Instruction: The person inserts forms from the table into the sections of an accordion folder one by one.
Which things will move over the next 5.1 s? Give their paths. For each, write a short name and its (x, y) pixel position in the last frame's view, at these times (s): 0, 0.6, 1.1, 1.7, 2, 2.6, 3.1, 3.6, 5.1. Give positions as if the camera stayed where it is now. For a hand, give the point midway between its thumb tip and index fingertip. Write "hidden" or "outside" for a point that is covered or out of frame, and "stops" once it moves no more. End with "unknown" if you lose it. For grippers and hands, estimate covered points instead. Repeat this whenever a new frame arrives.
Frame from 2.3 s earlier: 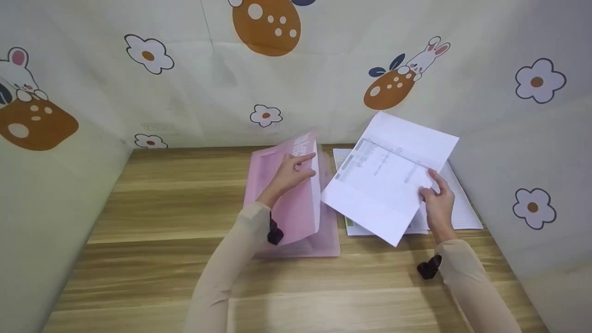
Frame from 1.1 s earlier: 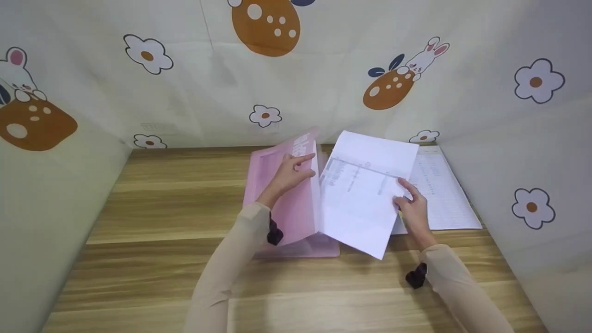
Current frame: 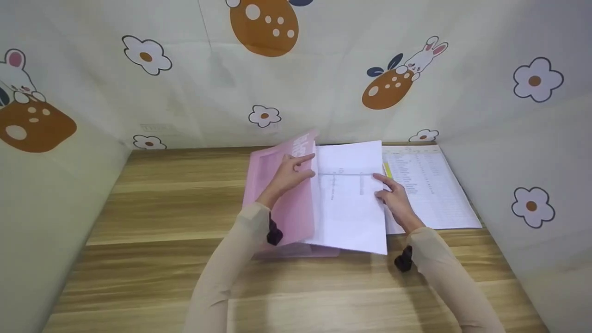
white form with gray print: (346, 195) (333, 192) (327, 193) (327, 193) (327, 193) (329, 196) (329, 196) (328, 196) (323, 196)
right hand: (372, 187) (359, 180) (349, 181) (339, 181) (335, 182) (333, 186) (338, 200) (336, 204) (323, 201)

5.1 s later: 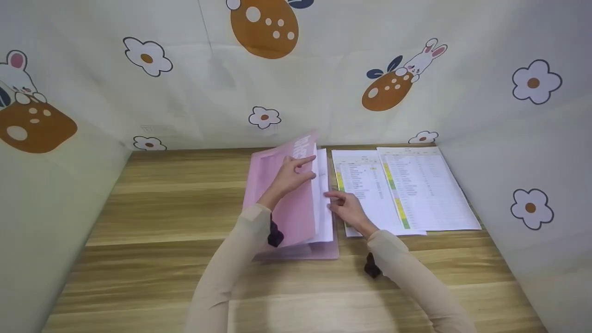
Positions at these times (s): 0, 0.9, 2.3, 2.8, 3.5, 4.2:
right hand: (322, 203) (320, 201) (325, 196) (356, 180) (402, 179) (448, 191)

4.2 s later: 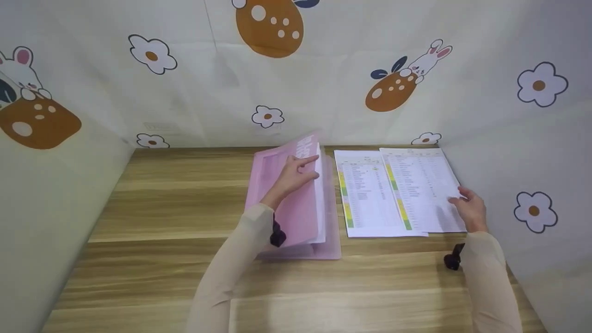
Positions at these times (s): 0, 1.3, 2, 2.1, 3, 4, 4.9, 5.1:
form with yellow-green stripe: (426, 189) (419, 188) (415, 189) (416, 188) (413, 187) (397, 177) (382, 182) (380, 184)
right hand: (451, 193) (458, 214) (446, 209) (446, 206) (442, 202) (428, 197) (411, 203) (409, 204)

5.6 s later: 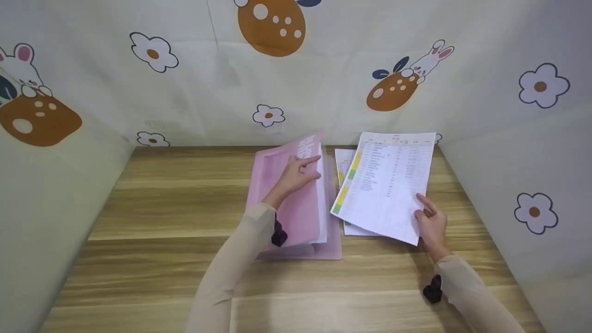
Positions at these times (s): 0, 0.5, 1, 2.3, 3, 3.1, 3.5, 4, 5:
form with yellow-green stripe: (387, 185) (388, 186) (381, 186) (353, 195) (353, 196) (351, 195) (344, 193) (338, 193) (334, 195)
right hand: (414, 206) (415, 206) (407, 207) (380, 210) (382, 210) (380, 209) (373, 207) (363, 207) (343, 210)

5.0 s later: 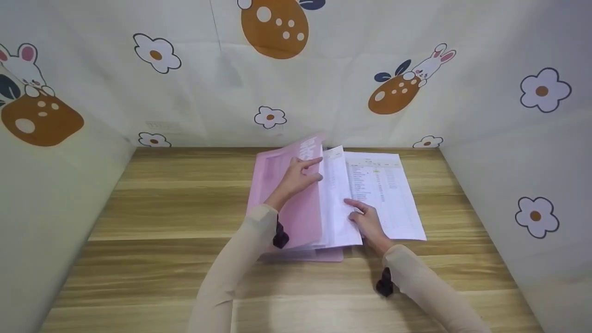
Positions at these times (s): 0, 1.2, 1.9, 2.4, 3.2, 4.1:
right hand: (344, 212) (336, 207) (332, 209) (328, 208) stops

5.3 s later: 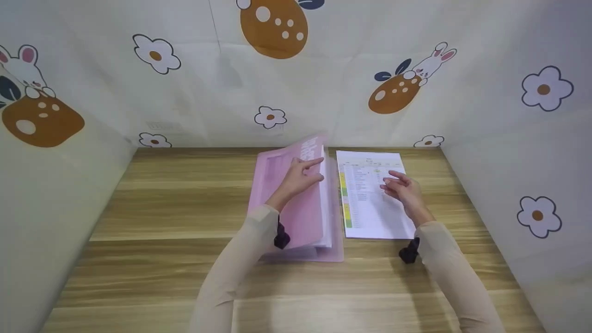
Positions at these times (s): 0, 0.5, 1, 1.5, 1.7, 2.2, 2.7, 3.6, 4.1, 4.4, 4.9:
form with yellow-green stripe: (378, 194) (378, 194) (378, 194) (378, 194) (378, 194) (379, 195) (378, 194) (376, 193) (378, 191) (381, 187) (387, 182)
right hand: (384, 180) (405, 184) (414, 192) (418, 196) (417, 197) (409, 202) (407, 204) (408, 201) (407, 202) (411, 198) (417, 194)

